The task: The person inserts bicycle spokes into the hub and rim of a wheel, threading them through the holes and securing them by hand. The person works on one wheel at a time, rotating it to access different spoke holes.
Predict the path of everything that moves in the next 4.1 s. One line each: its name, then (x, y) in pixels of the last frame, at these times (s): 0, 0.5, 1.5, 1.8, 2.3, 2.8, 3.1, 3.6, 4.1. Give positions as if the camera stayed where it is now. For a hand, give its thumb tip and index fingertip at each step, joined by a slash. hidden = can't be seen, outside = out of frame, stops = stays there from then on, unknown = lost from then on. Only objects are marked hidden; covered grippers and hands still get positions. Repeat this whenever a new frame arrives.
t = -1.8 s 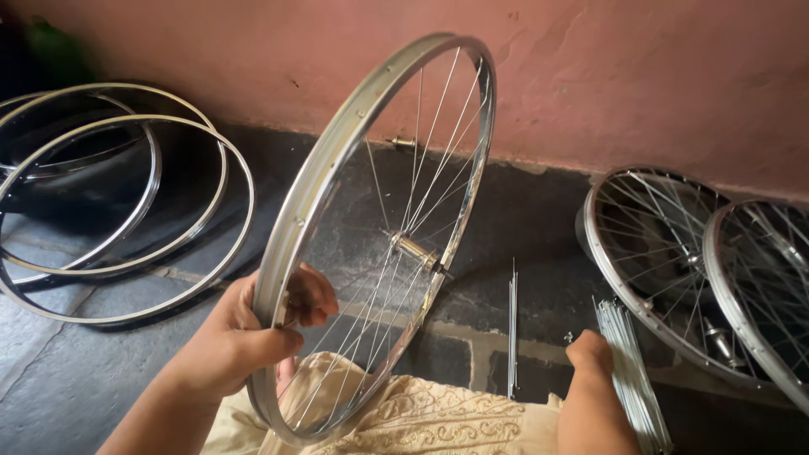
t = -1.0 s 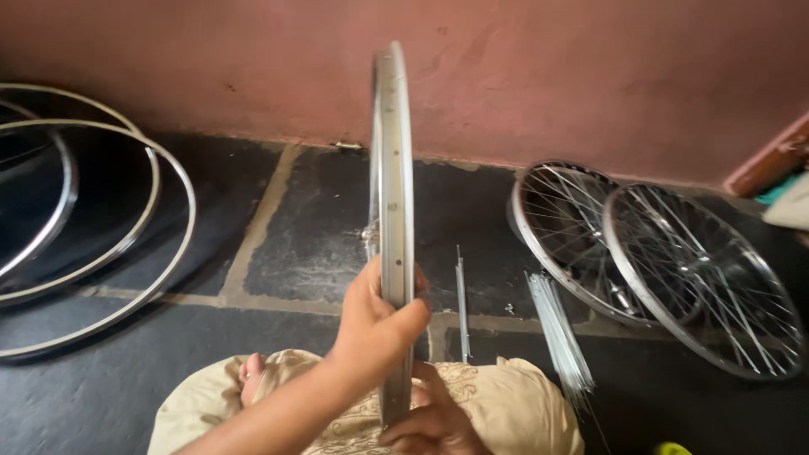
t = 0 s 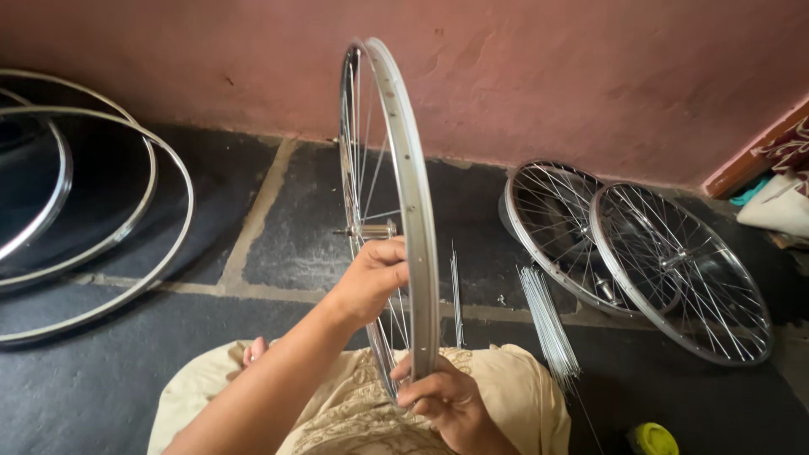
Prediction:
partly laced silver bicycle wheel: (387, 227) (397, 231) (388, 239) (382, 238) (377, 243) (377, 251) (377, 245) (369, 252) (374, 254)
left hand: (414, 270)/(422, 273) (425, 267)/(436, 268) (422, 270)/(433, 264) (415, 277)/(425, 266) (407, 279)/(419, 266) (405, 293)/(413, 285) (402, 288)/(418, 284) (388, 298)/(405, 301) (396, 303)/(413, 306)
right hand: (421, 412)/(408, 408) (480, 317)/(482, 301) (434, 287)/(432, 272) (424, 308)/(420, 283) (424, 320)/(415, 288) (452, 348)/(454, 319) (427, 328)/(431, 309) (409, 348)/(414, 325) (414, 349)/(414, 328)

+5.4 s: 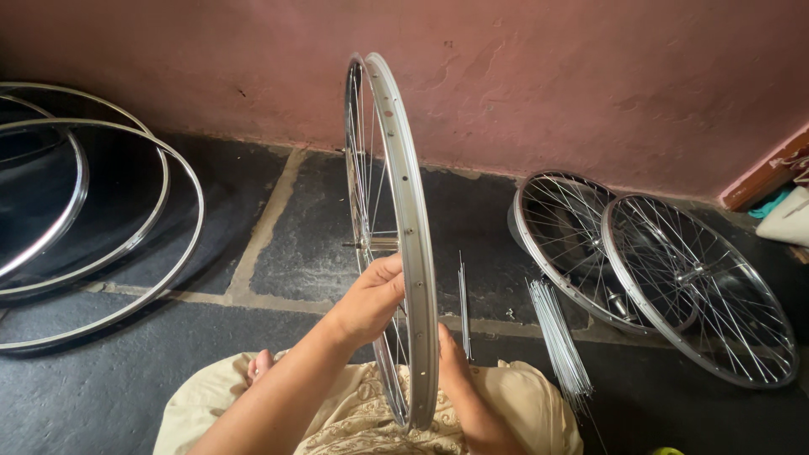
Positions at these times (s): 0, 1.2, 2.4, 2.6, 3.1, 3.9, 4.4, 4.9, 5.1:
partly laced silver bicycle wheel: (391, 241) (349, 243) (302, 245) (283, 242) (263, 236) (270, 235) (269, 234) (278, 227) (281, 229)
thin steel spoke: hidden (463, 304) (462, 317) (472, 304) (427, 273) (410, 272) (412, 271) (400, 267) (394, 265)
left hand: (415, 275)/(430, 280) (336, 329)/(336, 246) (187, 346)/(173, 256) (163, 321)/(142, 232) (113, 306)/(97, 215) (127, 312)/(111, 219) (127, 309)/(109, 221) (137, 314)/(123, 221) (142, 319)/(127, 234)
right hand: (425, 337)/(425, 318) (424, 343)/(428, 326) (471, 340)/(477, 335) (487, 316)/(493, 318) (498, 294)/(503, 295) (483, 294)/(485, 293) (483, 292)/(485, 292) (469, 292)/(471, 290) (464, 295)/(465, 294)

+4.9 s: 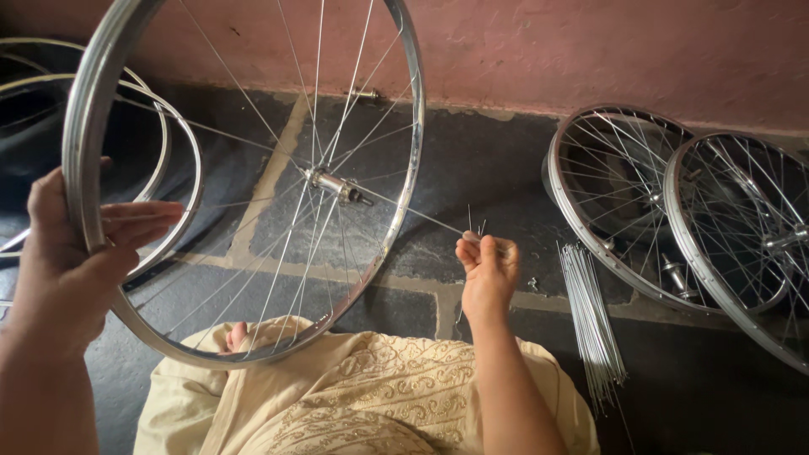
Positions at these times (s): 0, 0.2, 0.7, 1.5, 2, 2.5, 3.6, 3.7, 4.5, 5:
partly laced silver bicycle wheel: (265, 167) (272, 170) (307, 173) (356, 204) (347, 207) (352, 208) (332, 199) (327, 201) (291, 195) (291, 190)
thin steel spoke: (412, 212) (406, 210) (336, 180) (317, 192) (291, 176) (327, 174) (272, 259) (275, 246) (266, 208) (250, 209)
left hand: (129, 253)/(97, 160) (137, 258)/(108, 174) (193, 272)/(174, 189) (309, 185)/(321, 183) (264, 162)/(250, 148) (329, 140)/(297, 130) (224, 303)/(253, 241) (255, 328)/(256, 245) (216, 319)/(240, 246) (169, 254)/(210, 192)
right hand: (488, 239)/(490, 237) (482, 242)/(484, 241) (430, 208)/(436, 197) (397, 222)/(409, 206) (387, 230)/(401, 212) (383, 230)/(399, 215) (392, 218)/(386, 210) (394, 220)/(386, 211) (481, 260)/(480, 237) (539, 316)/(547, 303)

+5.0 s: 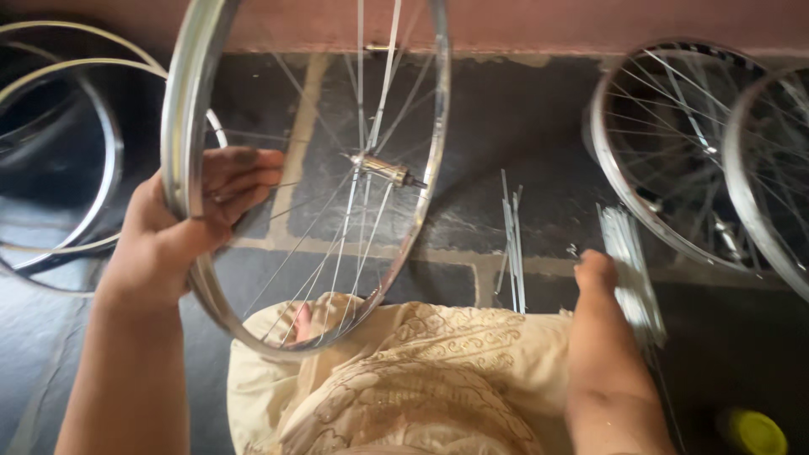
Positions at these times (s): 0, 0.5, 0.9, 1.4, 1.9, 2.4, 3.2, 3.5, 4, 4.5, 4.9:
partly laced silver bicycle wheel: (322, 158) (319, 161) (360, 160) (437, 173) (456, 165) (459, 165) (446, 163) stops
left hand: (216, 233)/(244, 167) (214, 220)/(244, 145) (365, 212)/(378, 157) (485, 296)/(529, 249) (506, 267)/(518, 254) (500, 260)/(507, 261) (499, 237)/(512, 238) (500, 241)/(510, 243) (503, 253)/(516, 242) (504, 251)/(522, 245) (500, 253)/(516, 252)
right hand: (571, 261)/(580, 248) (575, 248)/(579, 247) (500, 296)/(488, 300) (477, 392)/(475, 385) (484, 375)/(486, 369) (482, 382)/(483, 377) (522, 267)/(524, 251) (517, 265)/(516, 248) (521, 285)/(512, 260) (527, 291)/(516, 259) (495, 344)/(549, 310)

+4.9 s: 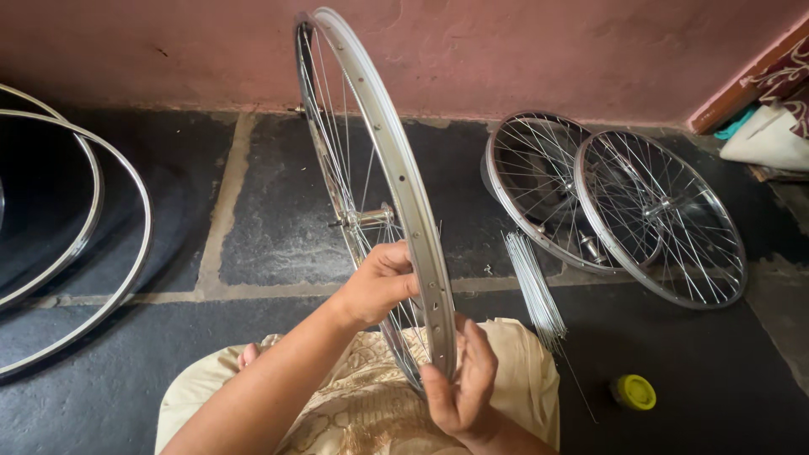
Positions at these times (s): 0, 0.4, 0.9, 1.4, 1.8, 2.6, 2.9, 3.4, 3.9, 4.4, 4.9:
partly laced silver bicycle wheel: (377, 211) (375, 211) (375, 210) (375, 209) (375, 208) (375, 208) (331, 197) (335, 185) (310, 199) (308, 202) (288, 189)
thin steel spoke: hidden hidden hidden hidden hidden hidden (437, 268) (437, 268) (433, 271) (436, 267) (434, 247)
left hand: (426, 280)/(438, 278) (420, 279)/(434, 273) (426, 276)/(438, 279) (423, 271)/(429, 263) (421, 267)/(432, 272) (401, 214)/(416, 207) (352, 237)/(321, 180) (296, 315)/(282, 269) (258, 317)/(246, 255) (238, 318)/(230, 258) (184, 273)/(170, 220)
right hand: (431, 360)/(468, 321) (421, 364)/(459, 324) (419, 363)/(456, 325) (418, 356)/(453, 317) (418, 357)/(452, 319) (416, 354)/(452, 316) (323, 388)/(331, 311) (433, 316)/(435, 294) (428, 303)/(434, 302) (438, 305)/(439, 301) (423, 292)/(421, 293)

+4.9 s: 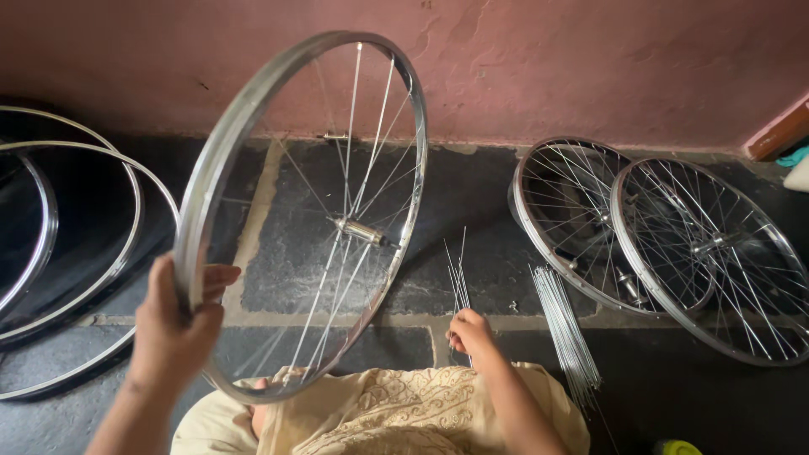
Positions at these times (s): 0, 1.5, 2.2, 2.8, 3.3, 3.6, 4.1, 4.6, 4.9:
partly laced silver bicycle wheel: (313, 220) (304, 209) (319, 212) (347, 223) (351, 237) (351, 238) (353, 237) (341, 241) (348, 238)
thin steel spoke: (460, 281) (410, 275) (415, 247) (335, 221) (309, 232) (295, 243) (315, 232) (310, 233) (314, 243)
left hand: (210, 302)/(201, 250) (176, 295)/(173, 233) (205, 295)/(200, 245) (282, 334)/(259, 277) (306, 225)/(311, 211) (261, 227)/(257, 217) (322, 210)/(273, 206) (298, 209)/(318, 198) (260, 273)/(283, 254)
right hand: (449, 322)/(447, 323) (452, 334)/(450, 314) (468, 272)/(463, 265) (380, 233)/(387, 225) (381, 254)/(390, 239) (379, 254)/(395, 229) (371, 250)/(383, 245) stops

